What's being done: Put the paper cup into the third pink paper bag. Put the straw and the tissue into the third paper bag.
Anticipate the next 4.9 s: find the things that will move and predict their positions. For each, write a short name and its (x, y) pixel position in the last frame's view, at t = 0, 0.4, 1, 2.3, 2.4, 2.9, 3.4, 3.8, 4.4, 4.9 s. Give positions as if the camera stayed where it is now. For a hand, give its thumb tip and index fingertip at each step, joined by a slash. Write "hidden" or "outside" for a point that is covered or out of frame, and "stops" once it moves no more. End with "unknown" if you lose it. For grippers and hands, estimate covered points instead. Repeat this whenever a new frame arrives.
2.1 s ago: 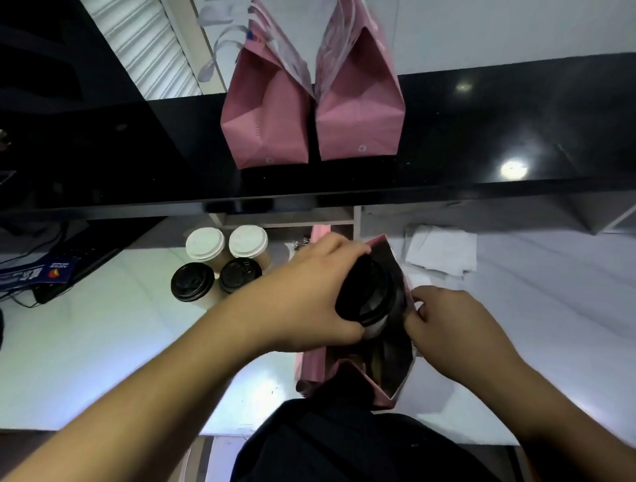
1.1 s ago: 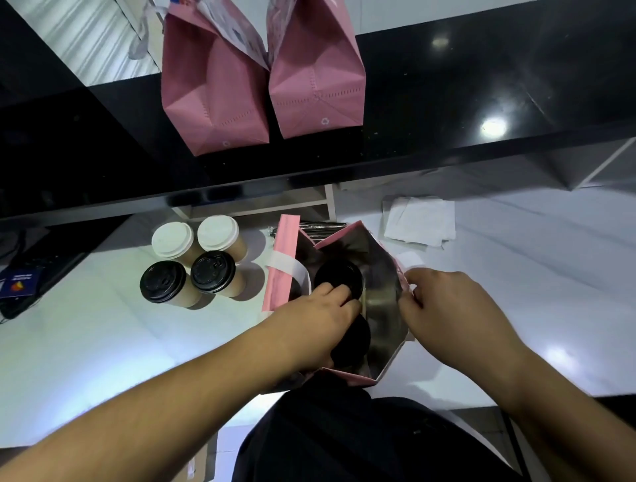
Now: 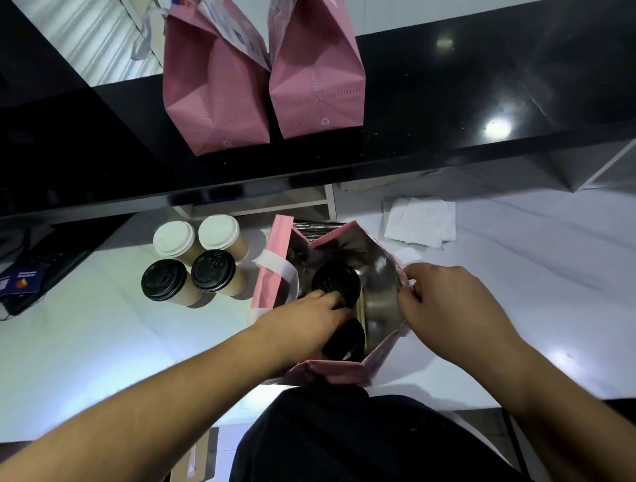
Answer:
pink bag with white handles: (336, 303) (336, 298) (350, 293) (347, 284) (345, 285) (349, 294) (360, 297) (358, 297) (342, 289) (343, 284)
paper cup with black lid: (343, 340) (349, 345) (361, 325) stops
wrapped straws: hidden hidden hidden (297, 229) (289, 233) (329, 283) hidden hidden hidden (377, 268)
left hand: (327, 336)/(355, 306) (330, 333)/(359, 310) (267, 212)/(271, 216) (280, 249)/(282, 249) (272, 256)/(272, 255) (342, 276)/(332, 279) (377, 282)/(371, 287) (349, 229)/(339, 216) (294, 256)/(291, 281) (294, 257)/(292, 279)
right hand: (405, 281)/(413, 301) (397, 279)/(400, 292) (418, 270)/(415, 279) (400, 274)/(400, 276) (398, 272)/(398, 274) (398, 269)/(398, 275) (414, 273)/(412, 276) (416, 267)/(414, 270) (428, 219)/(427, 217) (399, 234)/(408, 220)

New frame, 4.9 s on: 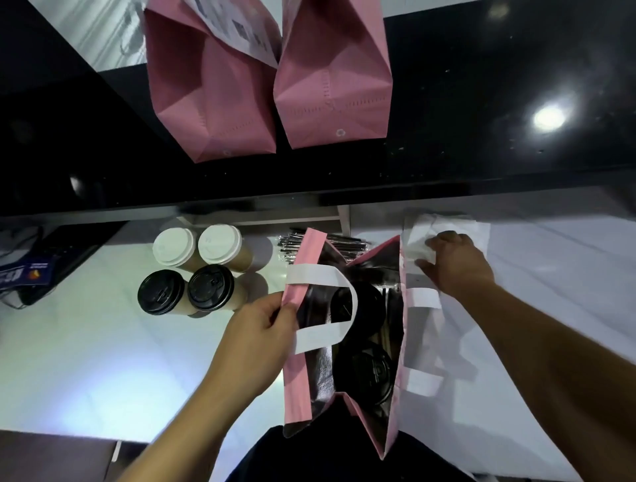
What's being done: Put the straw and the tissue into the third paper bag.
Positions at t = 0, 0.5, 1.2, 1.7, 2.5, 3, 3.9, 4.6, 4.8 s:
pink bag with white handles: (345, 338) (346, 339) (349, 336) (345, 338) (339, 337) (348, 351) (334, 342) (358, 351) (353, 345)
white tissue: (442, 238) (438, 243) (441, 244) (442, 244) (288, 440) (366, 371) (349, 377) stops
left hand: (290, 300)/(287, 325) (290, 303)/(293, 323) (291, 303)/(296, 319) (291, 304)/(297, 322) (292, 301)/(295, 324) (281, 301)/(297, 317) (311, 270)/(287, 302) (341, 243)/(359, 230) (276, 266)/(292, 229)
right hand: (420, 260)/(432, 242) (449, 240)/(448, 227) (465, 229)/(461, 220) (472, 230)/(467, 221) (354, 323)/(342, 336) (391, 314)/(379, 315) (405, 278)/(404, 276) (430, 329)/(461, 311) (419, 300)/(446, 247)

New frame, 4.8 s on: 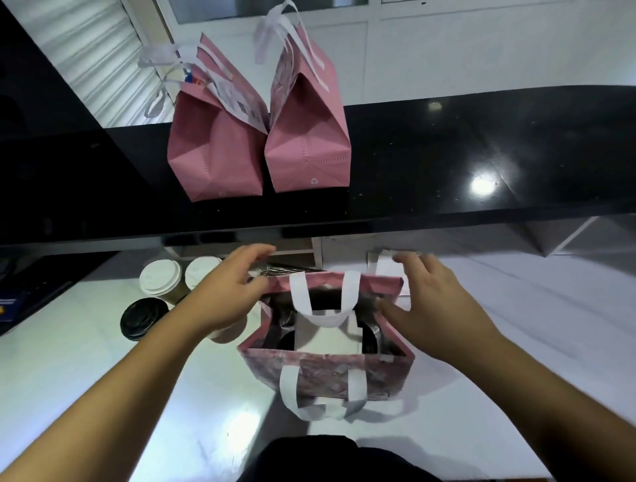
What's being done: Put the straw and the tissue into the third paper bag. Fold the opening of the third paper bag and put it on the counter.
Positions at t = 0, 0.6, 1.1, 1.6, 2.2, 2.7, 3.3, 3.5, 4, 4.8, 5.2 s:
left hand: (262, 278)/(276, 250) (292, 280)/(287, 267) (270, 339)/(265, 263) (263, 347)/(267, 327) (275, 327)/(268, 274) (275, 327)/(282, 308) (279, 325)/(287, 318) (277, 325)/(295, 309) (320, 323)/(332, 316) (258, 320)/(273, 309) (267, 327)/(282, 302)
right hand: (375, 298)/(392, 259) (376, 270)/(373, 256) (391, 285)/(386, 263) (394, 337)/(389, 329) (383, 318)/(383, 289) (383, 324)/(378, 308) (380, 320)/(383, 316) (366, 319)/(361, 306) (340, 311)/(337, 310) (394, 316)/(385, 310) (387, 327)/(378, 307)

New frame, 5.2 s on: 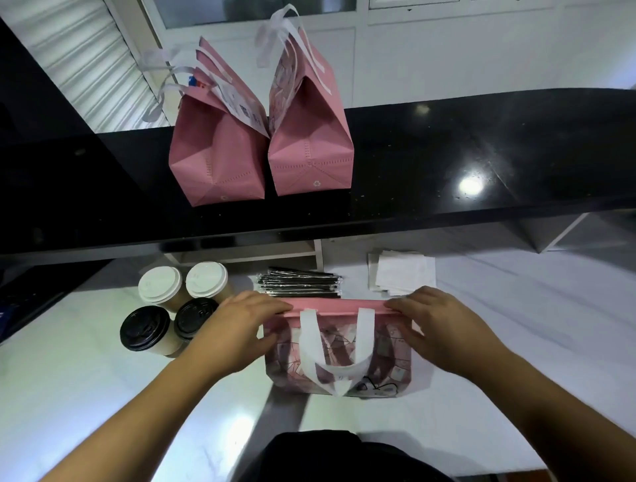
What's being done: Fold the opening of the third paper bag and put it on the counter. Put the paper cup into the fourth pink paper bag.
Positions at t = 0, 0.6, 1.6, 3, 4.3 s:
pink bag with white handles: (338, 347) (346, 360) (438, 132) (392, 115) (392, 115)
left hand: (276, 331)/(290, 305) (317, 311)/(329, 308) (432, 152)/(424, 108) (409, 206)/(390, 185) unknown
right hand: (397, 326)/(388, 307) (393, 327)/(381, 332) (479, 34)/(489, 35) (451, 183)/(460, 174) unknown

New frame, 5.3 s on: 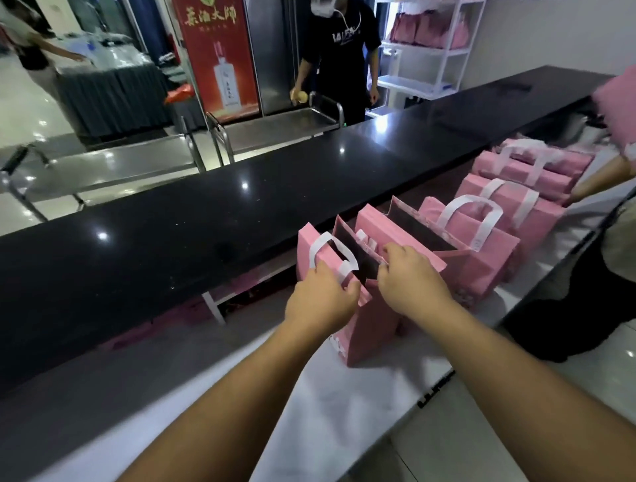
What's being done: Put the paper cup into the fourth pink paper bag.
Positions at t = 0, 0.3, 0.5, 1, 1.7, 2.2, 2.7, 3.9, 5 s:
pink bag with white handles: (348, 298) (361, 281) (367, 276) (360, 272) outside hidden hidden hidden hidden
left hand: (356, 277)/(331, 274) (355, 275)/(320, 252) (348, 274)/(317, 248) (292, 272)/(298, 283) outside unknown
right hand: (387, 264)/(386, 259) (378, 256)/(372, 250) (374, 255)/(363, 240) (364, 255)/(354, 248) outside unknown

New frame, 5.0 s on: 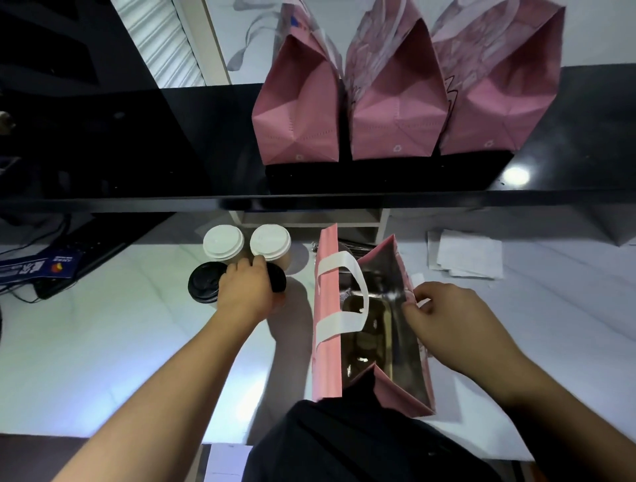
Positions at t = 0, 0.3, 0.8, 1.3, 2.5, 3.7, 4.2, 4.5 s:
paper cup with black lid: (266, 281) (256, 240) (379, 294) (376, 298) (377, 305) (377, 305) hidden hidden
paper cup with black lid: (208, 283) (208, 283) (208, 283) (208, 283) (228, 285) (280, 215) (378, 329) (369, 349)
left hand: (282, 294)/(258, 268) (292, 262)/(255, 216) (390, 316)/(391, 264) (379, 324)/(382, 278) (252, 262)/(248, 251) (284, 258)/(262, 177) (388, 361)/(386, 306) (383, 375)/(376, 325)
right hand: (404, 297)/(409, 313) (403, 296)/(402, 309) (423, 310)/(430, 327) (428, 308)/(428, 319) (417, 303)/(421, 320) (405, 306)/(406, 309) (429, 308)/(428, 320) (433, 312)/(433, 325)

